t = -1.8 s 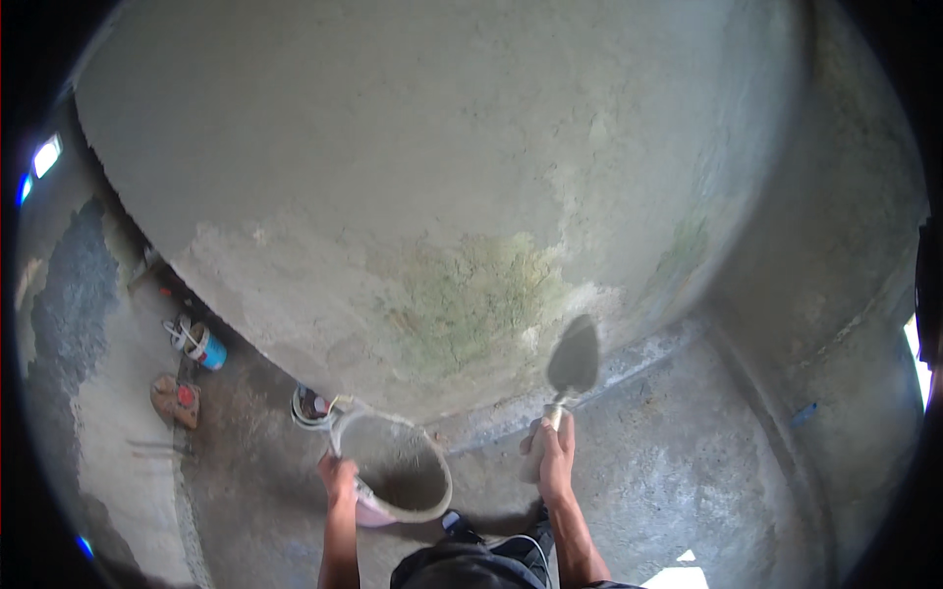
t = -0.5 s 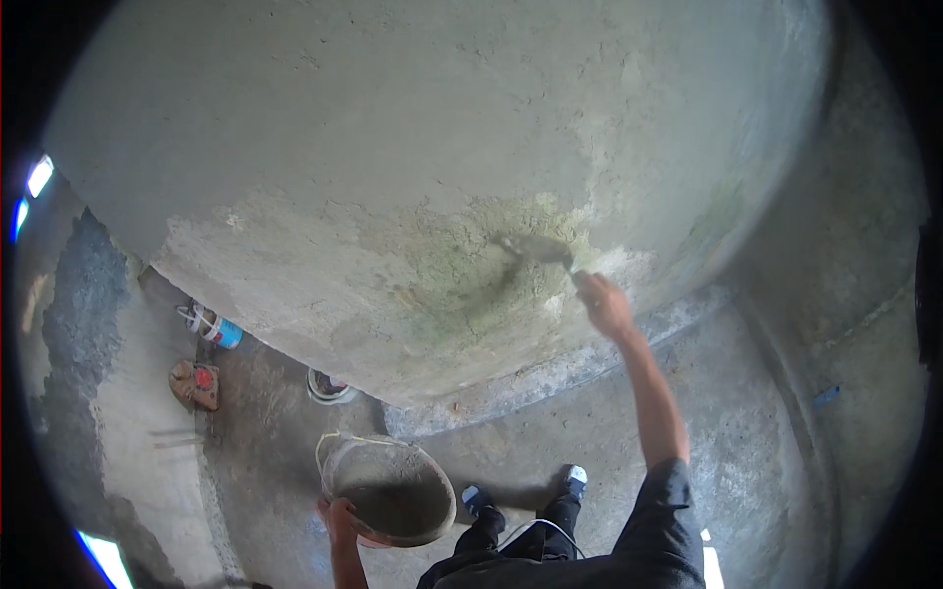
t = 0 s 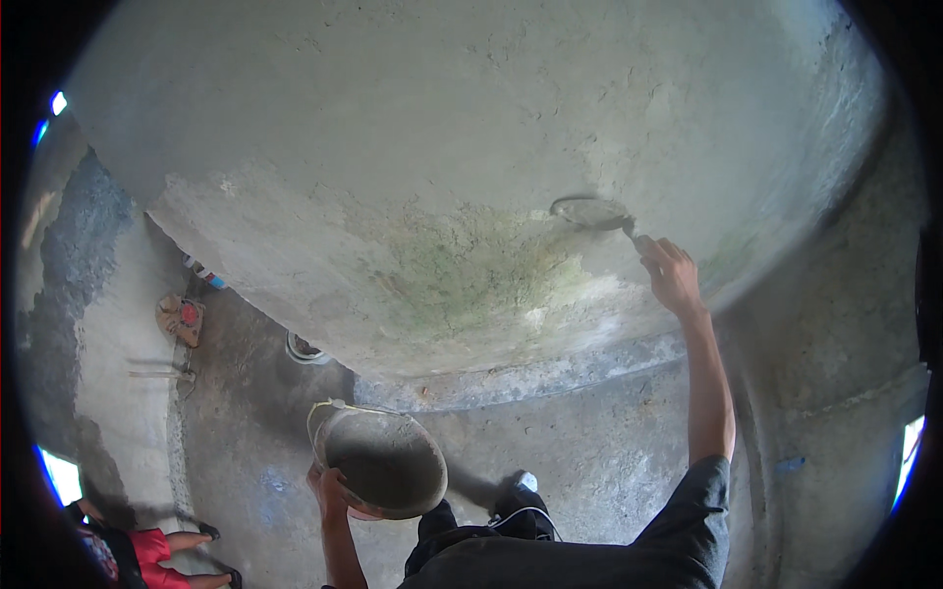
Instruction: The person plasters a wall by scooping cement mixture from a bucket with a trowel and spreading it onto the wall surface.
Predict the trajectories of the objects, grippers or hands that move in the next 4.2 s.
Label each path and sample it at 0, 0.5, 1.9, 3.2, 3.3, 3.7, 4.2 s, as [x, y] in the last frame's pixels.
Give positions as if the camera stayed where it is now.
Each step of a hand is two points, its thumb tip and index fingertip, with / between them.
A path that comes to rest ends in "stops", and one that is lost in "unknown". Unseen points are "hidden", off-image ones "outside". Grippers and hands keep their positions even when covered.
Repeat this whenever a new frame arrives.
cement-coated bucket with yellow handle: [382, 464] [409, 453] [431, 403] [362, 448] [370, 445] [365, 451] [367, 453]
metal trowel with pale handle: [604, 218] [540, 291] [525, 456] [503, 311] [530, 292] [439, 260] [469, 257]
left hand: [338, 475]/[337, 462] [365, 456]/[364, 451] [389, 415]/[397, 378] [319, 456]/[310, 437] [322, 454]/[312, 434] [315, 453]/[308, 440] [322, 454]/[318, 444]
right hand: [647, 261]/[642, 241] [553, 347]/[557, 332] [584, 463]/[558, 456] [506, 340]/[499, 346] [519, 328]/[504, 333] [466, 303]/[454, 314] [486, 300]/[478, 311]

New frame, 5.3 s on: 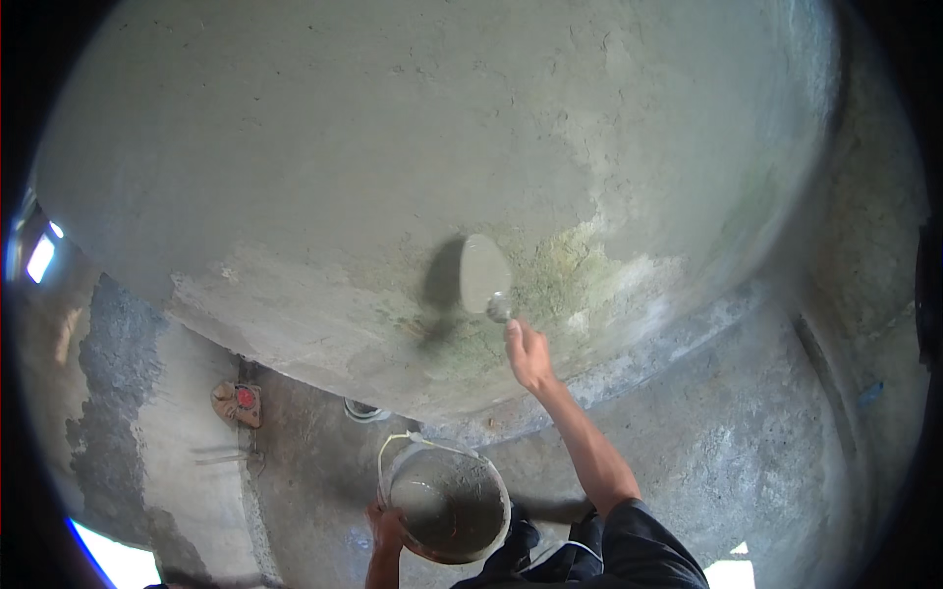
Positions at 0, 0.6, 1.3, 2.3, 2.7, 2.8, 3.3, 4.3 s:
cement-coated bucket with yellow handle: [448, 504] [455, 509] [449, 516] [459, 514] [460, 457] [469, 453] [517, 517] [531, 525]
metal trowel with pale handle: [489, 283] [557, 303] [515, 290] [594, 377] [721, 576] [725, 568] [730, 469] [554, 532]
left hand: [399, 512]/[397, 505] [410, 519]/[411, 507] [409, 531]/[409, 520] [419, 528]/[416, 516] [407, 467]/[406, 444] [414, 452]/[416, 431] [459, 478]/[488, 446] [495, 474]/[523, 452]
right hand: [510, 322]/[508, 334] [547, 337]/[552, 334] [514, 339]/[523, 332] [617, 411]/[625, 405] [700, 540]/[701, 541] [702, 555]/[704, 557] [671, 542]/[691, 519] [570, 554]/[563, 544]

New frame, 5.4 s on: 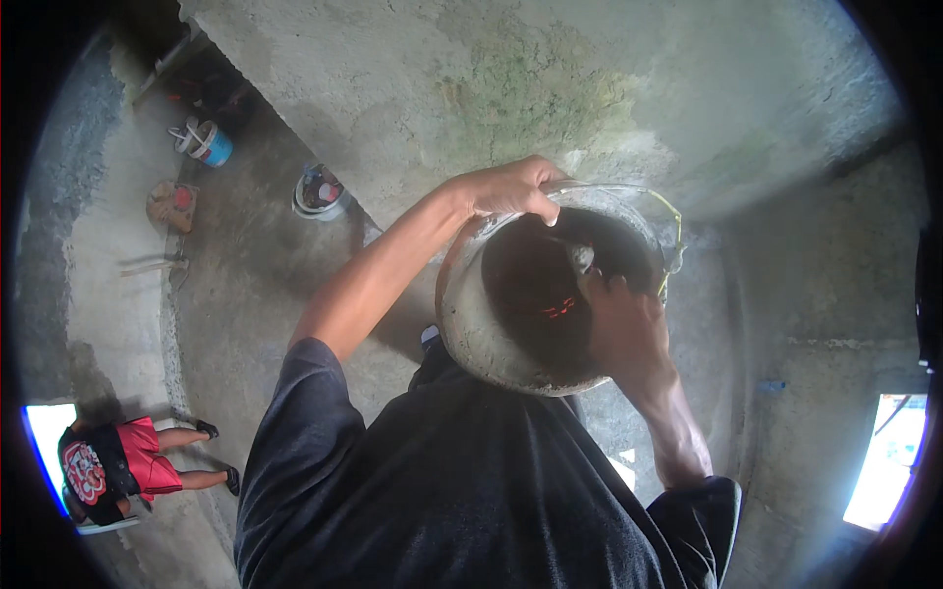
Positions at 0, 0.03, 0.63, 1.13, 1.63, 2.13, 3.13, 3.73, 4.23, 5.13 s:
cement-coated bucket with yellow handle: [548, 289] [546, 290] [543, 291] [544, 289] [534, 284] [529, 278] [536, 280] [536, 276] [524, 263] [541, 267]
metal trowel with pale handle: [570, 253] [570, 250] [519, 288] [534, 260] [540, 278] [530, 304] [530, 306] [540, 307] [582, 243] [534, 298]
left hand: [548, 220]/[565, 218] [546, 220]/[563, 218] [545, 222]/[553, 217] [547, 223]/[550, 218] [535, 213]/[551, 206] [527, 209]/[544, 202] [543, 221]/[557, 216] [548, 216]/[565, 207] [517, 196]/[530, 192] [549, 210]/[573, 205]
right hand: [602, 323]/[597, 285] [603, 320]/[598, 283] [568, 339]/[554, 309] [592, 328]/[575, 291] [586, 362]/[586, 322] [578, 359]/[577, 348] [572, 356]/[574, 345] [580, 370]/[582, 343] [619, 310]/[606, 274] [576, 361]/[566, 322]

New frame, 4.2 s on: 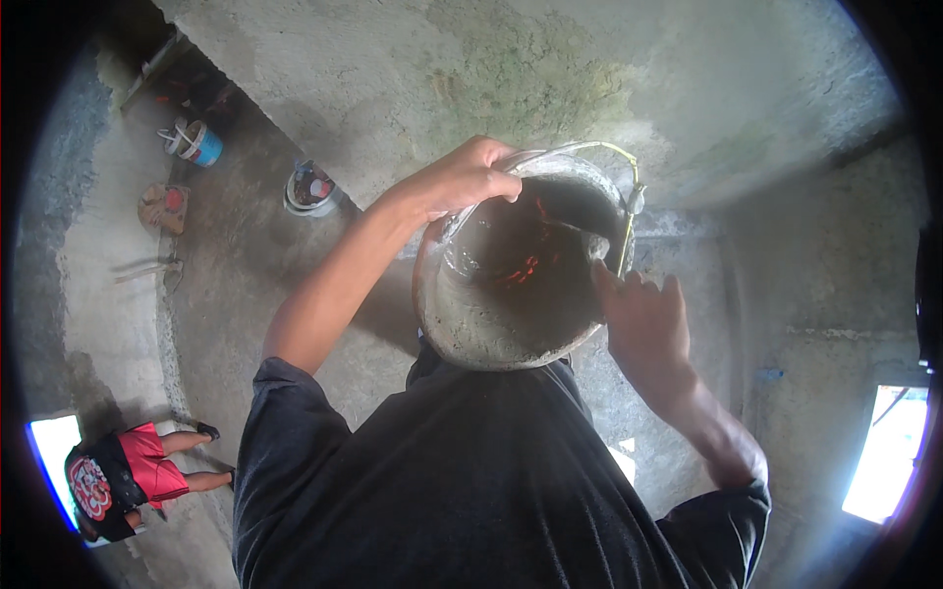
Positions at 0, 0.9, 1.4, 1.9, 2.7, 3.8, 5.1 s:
cement-coated bucket with yellow handle: [522, 262] [539, 267] [541, 257] [540, 257] [538, 254] [472, 147] [455, 153]
metal trowel with pale handle: [581, 240] [531, 296] [565, 254] [549, 262] [499, 261] [548, 255] [552, 209]
left hand: [513, 193]/[527, 189] [547, 208]/[571, 202] [532, 209]/[574, 180] [538, 211]/[587, 185] [536, 215]/[588, 180] [391, 138]/[392, 93] [369, 128]/[377, 82]
right hand: [619, 309]/[605, 271] [575, 360]/[564, 320] [586, 310]/[584, 275] [564, 322]/[567, 309] [528, 298]/[519, 299] [593, 331]/[583, 302] [599, 289]/[600, 249]

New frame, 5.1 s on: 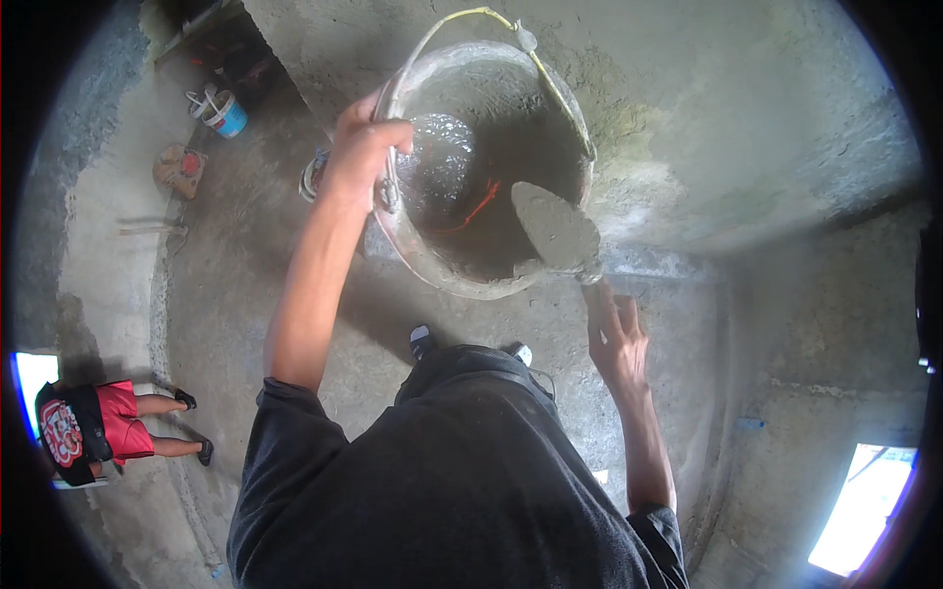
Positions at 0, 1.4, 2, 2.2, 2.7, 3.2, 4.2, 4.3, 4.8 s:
cement-coated bucket with yellow handle: [483, 169] [495, 196] [467, 221] [451, 237] [392, 278] [399, 296] [406, 299] [407, 301] [414, 304]
metal trowel with pale handle: [563, 236] [526, 304] [532, 278] [582, 237] [586, 164] [551, 128] [549, 96] [519, 109] [516, 85]
left hand: [407, 133]/[420, 89] [452, 162]/[476, 111] [406, 211]/[414, 169] [394, 233]/[396, 205] [351, 277]/[348, 262] [359, 298]/[351, 276] [365, 299]/[364, 280] [367, 301]/[366, 283] [372, 306]/[373, 284]
right hand: [597, 317]/[603, 279] [586, 355]/[572, 330] [553, 364]/[564, 324] [572, 325]/[598, 292] [590, 221]/[601, 207] [547, 172]/[546, 171] [537, 139]/[537, 147] [524, 151]/[527, 157] [520, 132]/[520, 141]

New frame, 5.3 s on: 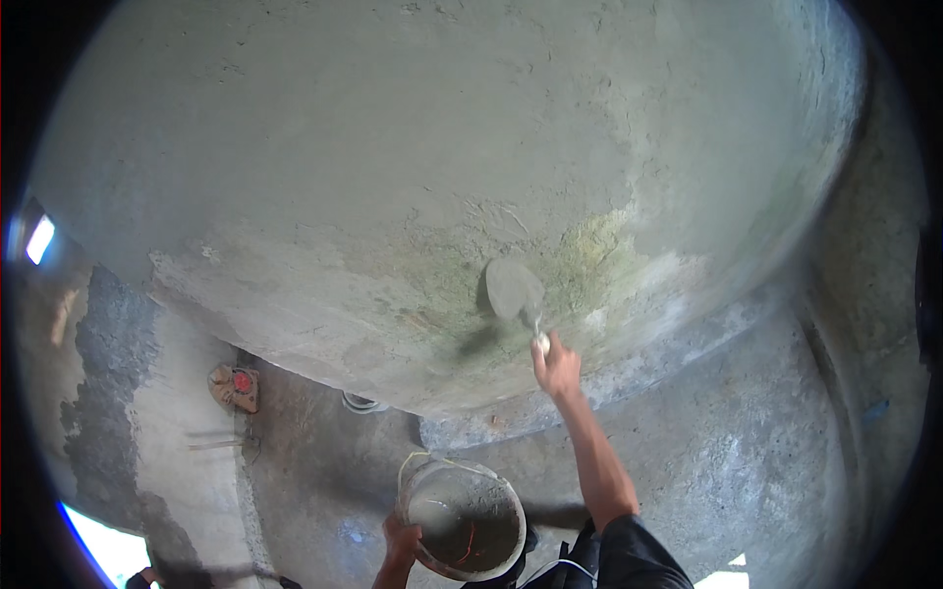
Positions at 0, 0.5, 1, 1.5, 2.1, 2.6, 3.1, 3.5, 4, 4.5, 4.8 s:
cement-coated bucket with yellow handle: [463, 520] [459, 522] [457, 524] [454, 526] [450, 531] [452, 527] [440, 521] [451, 517] [459, 505] [454, 477] [447, 497]
metal trowel with pale handle: [519, 296] [435, 276] [582, 267] [485, 252] [402, 284] [629, 245] [445, 188] [296, 238] [476, 231] [651, 421] [457, 165]
left hand: [417, 532]/[417, 510] [416, 535]/[414, 512] [414, 535]/[413, 516] [413, 539]/[410, 517] [410, 539]/[410, 522] [406, 540]/[406, 524] [402, 534]/[402, 520] [407, 524]/[403, 511] [414, 507]/[412, 494] [411, 479]/[411, 455] [400, 504]/[400, 482]
right hand: [531, 342]/[544, 344] [464, 330]/[477, 331] [565, 313]/[561, 322] [501, 314]/[513, 316] [450, 330]/[465, 327] [599, 284]/[581, 296] [457, 272]/[461, 280] [354, 274]/[381, 269] [514, 289]/[537, 282] [647, 463]/[654, 468] [476, 261]/[485, 262]

